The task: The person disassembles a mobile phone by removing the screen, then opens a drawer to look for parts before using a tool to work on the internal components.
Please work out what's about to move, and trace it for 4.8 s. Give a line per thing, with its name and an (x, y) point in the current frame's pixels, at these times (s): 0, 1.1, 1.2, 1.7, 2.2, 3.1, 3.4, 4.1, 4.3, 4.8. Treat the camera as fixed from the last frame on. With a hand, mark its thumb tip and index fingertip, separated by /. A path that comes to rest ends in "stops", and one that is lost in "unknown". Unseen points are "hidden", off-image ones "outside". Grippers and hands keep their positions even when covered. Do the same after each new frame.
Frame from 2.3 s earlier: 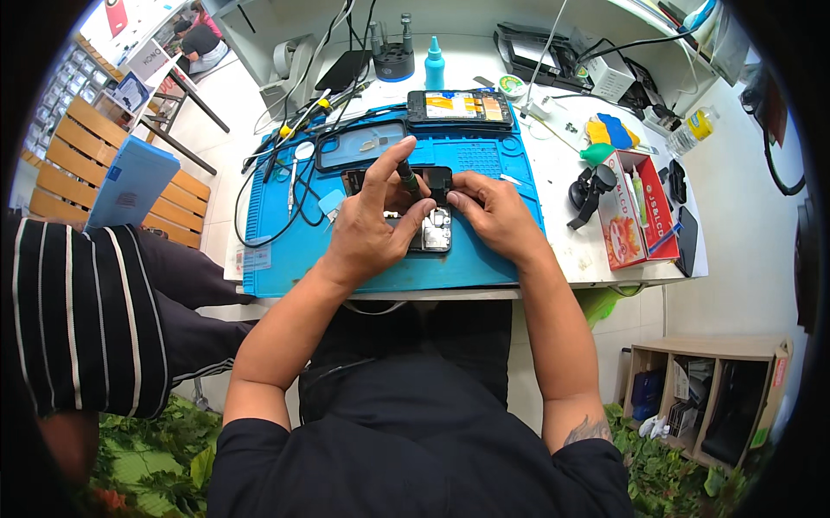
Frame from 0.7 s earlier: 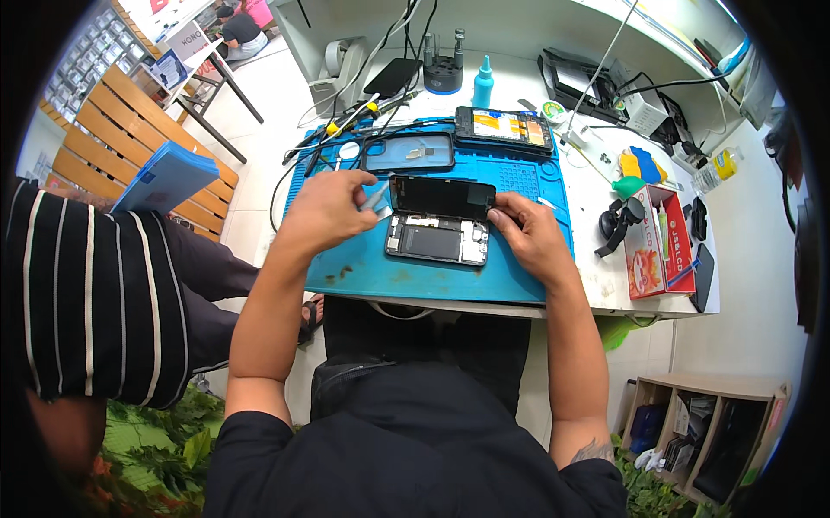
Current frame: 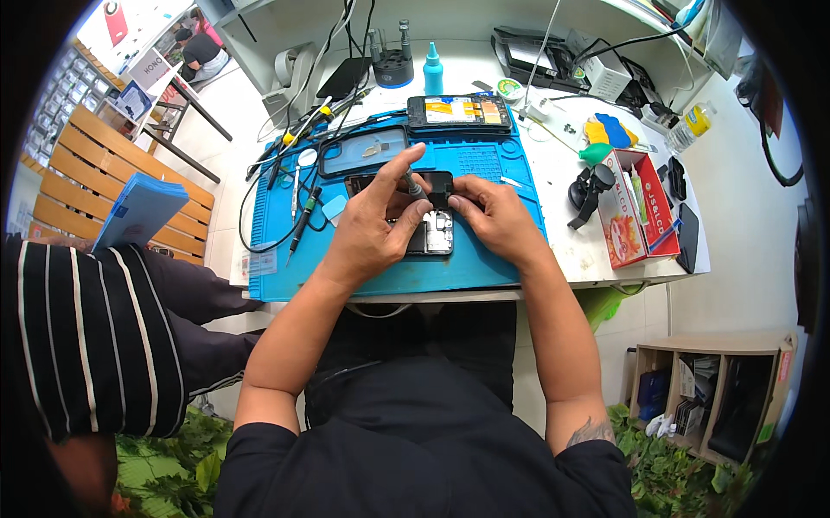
silver-grey screwdriver: (412, 185) (431, 202) (433, 202) (436, 202) (438, 204) (404, 185) (317, 117) (318, 114) (319, 115) (311, 119)
left hand: (429, 211)/(418, 146) (433, 215)/(454, 174) (428, 215)/(451, 177) (428, 216)/(454, 179) (432, 219)/(460, 179) (422, 212)/(408, 144) (349, 127)/(341, 117) (328, 95)/(330, 108) (326, 96)/(329, 110) (336, 116)/(325, 115)

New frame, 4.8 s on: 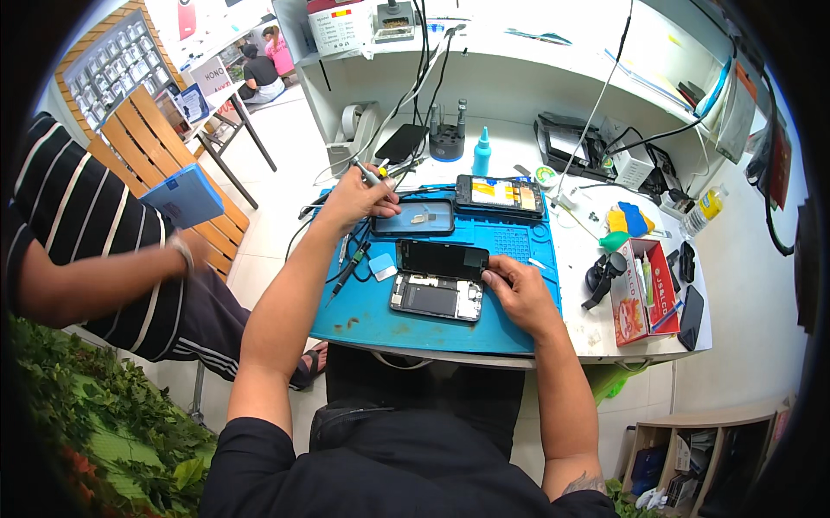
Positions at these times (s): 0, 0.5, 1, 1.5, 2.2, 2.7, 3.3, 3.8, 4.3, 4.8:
silver-grey screwdriver: (372, 179) (382, 177) (386, 178) (331, 248) (337, 252) stops
black phone screen panel: (442, 259) (441, 258) (441, 259) (439, 258) (441, 257) (438, 255) (452, 250) (450, 252) (453, 253) (462, 256)
left hand: (393, 179)/(381, 175) (402, 209)/(390, 178) (415, 207)/(392, 183) (334, 272)/(322, 251) (317, 260)/(320, 245) (398, 281)/(407, 265) (443, 285)/(458, 289) (434, 297)/(434, 290) (443, 284)/(447, 277) (460, 263)/(459, 252)

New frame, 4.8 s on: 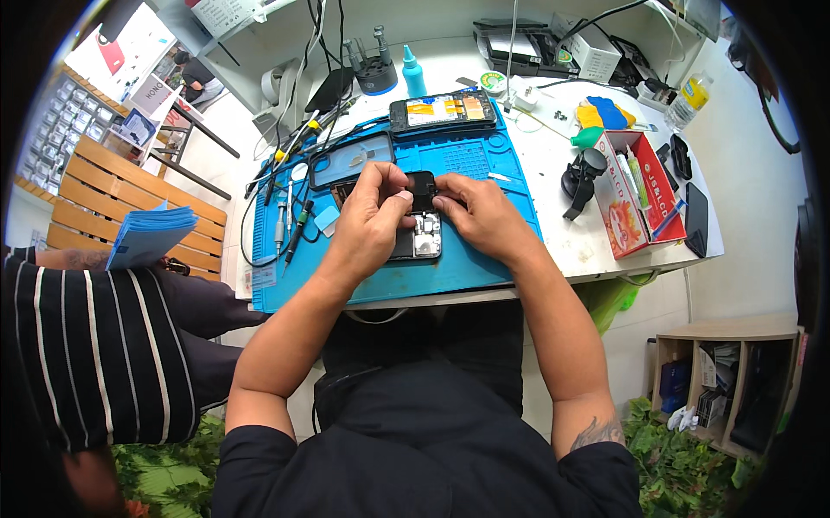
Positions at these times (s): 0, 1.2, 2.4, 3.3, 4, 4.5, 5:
black phone screen panel: (412, 188) (397, 188) (396, 192) (392, 193) stops
left hand: (406, 196)/(402, 184) (370, 183)/(370, 180) (341, 191)/(338, 169) (368, 193)/(362, 187) (334, 191)/(337, 187) (345, 187)/(354, 183) (318, 195)/(328, 194)

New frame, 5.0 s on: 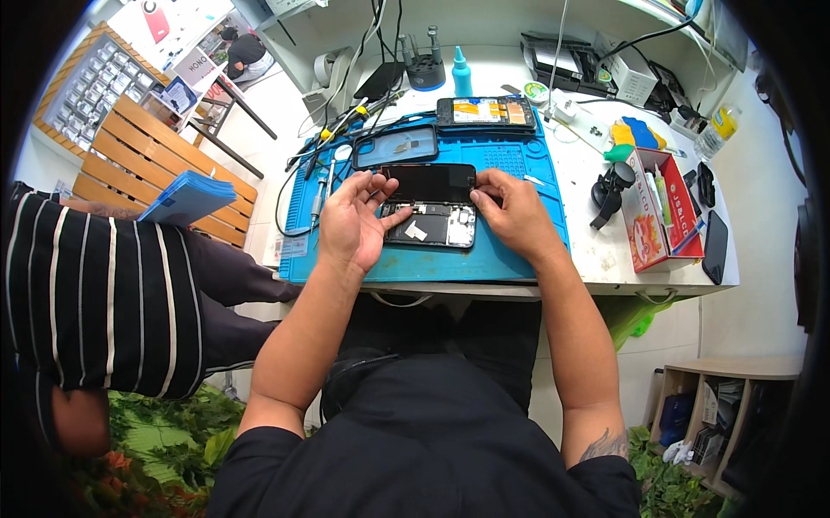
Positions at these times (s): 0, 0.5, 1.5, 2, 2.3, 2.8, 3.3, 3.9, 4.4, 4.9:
black phone screen panel: (427, 183) (436, 174) (400, 146) stops
small metal cover plate: (416, 232) (416, 232) (416, 232) (416, 232) (416, 232) (412, 239) (417, 241) (399, 135) (400, 145) (400, 145)
left hand: (361, 174)/(370, 175) (393, 198)/(398, 148) (368, 169)/(370, 130) (367, 161)/(361, 126) (372, 196)/(374, 170) (396, 233)/(404, 212) (402, 245)/(408, 235) (390, 138)/(392, 132) (380, 146)/(381, 136) (368, 475)/outside
right hand: (476, 194)/(473, 186) (479, 182)/(477, 178) (476, 243)/(485, 198) (472, 256)/(473, 192) (480, 260)/(474, 186) (470, 257)/(468, 184) (465, 256)/(472, 188) (464, 252)/(472, 189) (469, 247)/(473, 190) (480, 245)/(483, 189)

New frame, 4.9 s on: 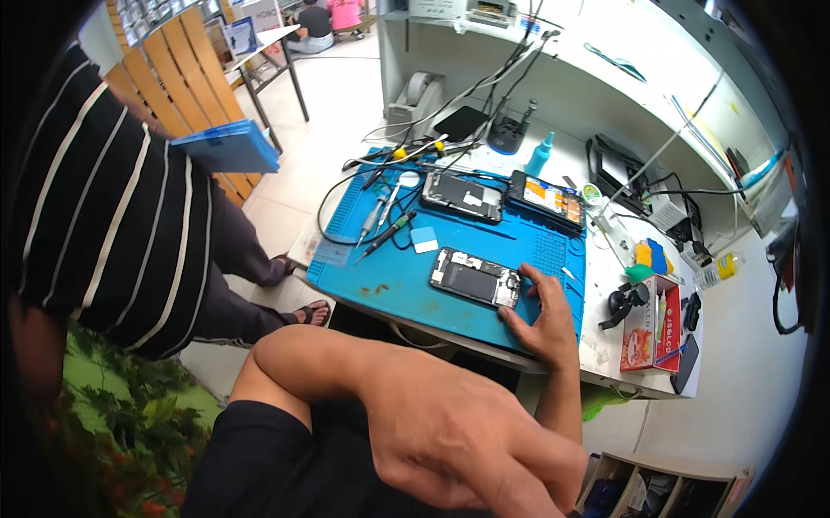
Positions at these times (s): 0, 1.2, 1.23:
left hand: (492, 509)/outside (293, 379)/(293, 368) (291, 380)/(291, 368)

